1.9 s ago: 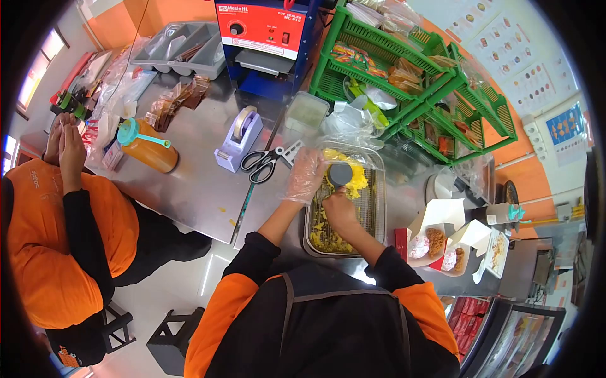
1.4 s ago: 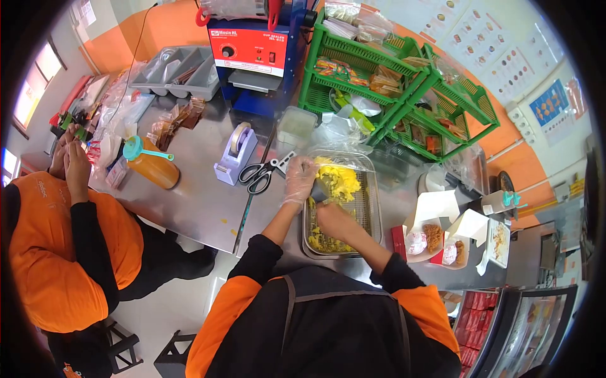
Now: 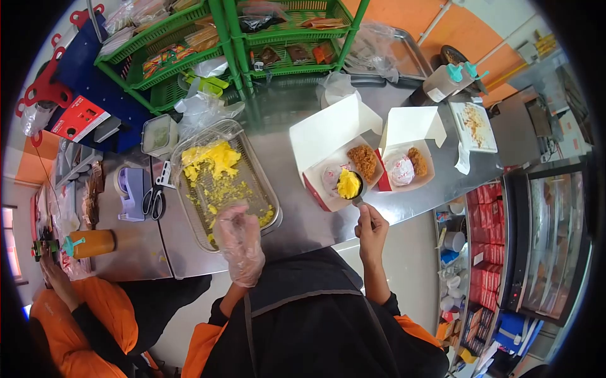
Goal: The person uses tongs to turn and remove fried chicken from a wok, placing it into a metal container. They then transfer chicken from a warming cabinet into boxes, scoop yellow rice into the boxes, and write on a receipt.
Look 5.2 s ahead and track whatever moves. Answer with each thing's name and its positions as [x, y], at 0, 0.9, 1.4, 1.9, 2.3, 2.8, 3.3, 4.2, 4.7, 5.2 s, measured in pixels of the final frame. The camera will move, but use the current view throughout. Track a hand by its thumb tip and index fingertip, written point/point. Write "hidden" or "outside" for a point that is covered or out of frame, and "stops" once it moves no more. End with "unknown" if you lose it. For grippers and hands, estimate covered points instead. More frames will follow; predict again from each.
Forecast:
dark gray measuring scoop: [351, 187] [342, 189] [337, 194] [343, 186] [295, 153] [223, 194] [249, 201] [257, 203] [336, 184] [285, 197]
scoopful of yellow food: [348, 183] [327, 195] [325, 197] [327, 193] stops
left hand: [251, 218]/[243, 209] [322, 209]/[317, 207] [322, 204]/[318, 202] [305, 217]/[304, 220] [185, 249]/[189, 251] [206, 247]/[203, 247] [207, 246]/[201, 246] [209, 248]/[203, 248] [202, 247]/[200, 247] [186, 252]/[188, 253]
right hand: [364, 206]/[355, 202] [354, 210]/[354, 197] [353, 215]/[348, 202] [359, 203]/[356, 200] [316, 185]/[309, 171] [232, 205]/[224, 200] [246, 227]/[249, 226] [276, 217]/[271, 220] [339, 218]/[339, 202] [296, 226]/[295, 220]

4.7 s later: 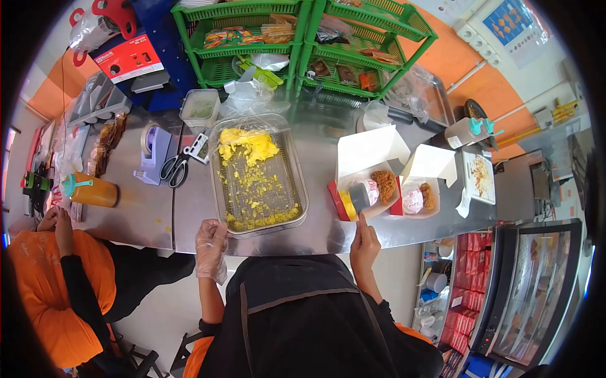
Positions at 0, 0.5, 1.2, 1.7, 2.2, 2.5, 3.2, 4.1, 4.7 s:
dark gray measuring scoop: [359, 198] [314, 198] [253, 172] stops
white paper receipt: [463, 204] [463, 204] [463, 204] [463, 204] [462, 202] [438, 213] [436, 207] stops
black pen: hidden hidden hidden [450, 169] [473, 210] [451, 221] [458, 215] [451, 210] [449, 211]
left hand: [225, 224]/[220, 224] [207, 225]/[208, 227] [186, 198]/[187, 197] [403, 188]/[397, 188] [452, 234]/[449, 226] [448, 229]/[444, 211] [446, 225]/[440, 207] [442, 222]/[438, 201] [442, 222]/[439, 201]
right hand: [359, 227]/[362, 212] [327, 223]/[325, 218] [403, 240]/[393, 249] [450, 177]/[453, 179] [473, 205]/[474, 202] [443, 222]/[448, 210] [451, 212]/[447, 208] [441, 208]/[440, 204] [441, 208]/[441, 204]

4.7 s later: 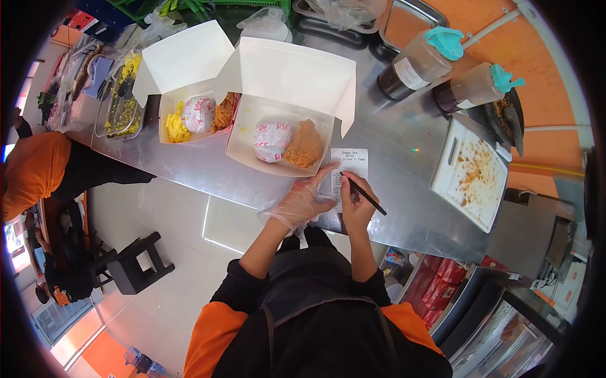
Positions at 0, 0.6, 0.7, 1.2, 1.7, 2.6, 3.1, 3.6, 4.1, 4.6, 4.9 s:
black pen: [364, 193] [369, 206] [366, 204] [383, 212] [375, 212] [378, 196] [379, 191] [371, 195] [371, 192] [385, 206] [369, 201]
right hand: [346, 181]/[348, 174] [346, 194]/[349, 188] [346, 194]/[348, 189] [359, 197]/[363, 192] [353, 198]/[356, 194] [355, 182]/[357, 179] [354, 182]/[356, 179] [350, 184]/[351, 179] [349, 183]/[351, 179] [366, 188]/[369, 184] [349, 189]/[352, 183]

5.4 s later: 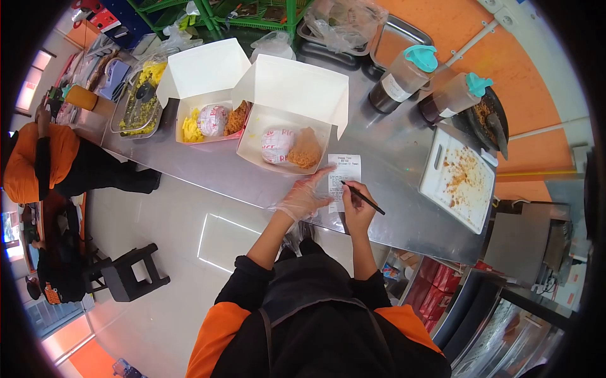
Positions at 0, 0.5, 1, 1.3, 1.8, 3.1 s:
white paper receipt: [344, 181] [344, 182] [345, 182] [346, 183] [345, 183] [359, 187]
black pen: [363, 198] [364, 199] [372, 190] [339, 182] [322, 190] [322, 190]
left hand: [333, 202]/[333, 169] [333, 202]/[334, 168] [334, 201]/[333, 166] [336, 203]/[334, 171] [257, 215]/[253, 203] [92, 104]/[91, 102]
right hand: [346, 188]/[348, 184] [346, 190]/[348, 185] [350, 186]/[351, 191] [338, 197]/[351, 202] [347, 171]/[355, 179] [352, 190]/[372, 183]

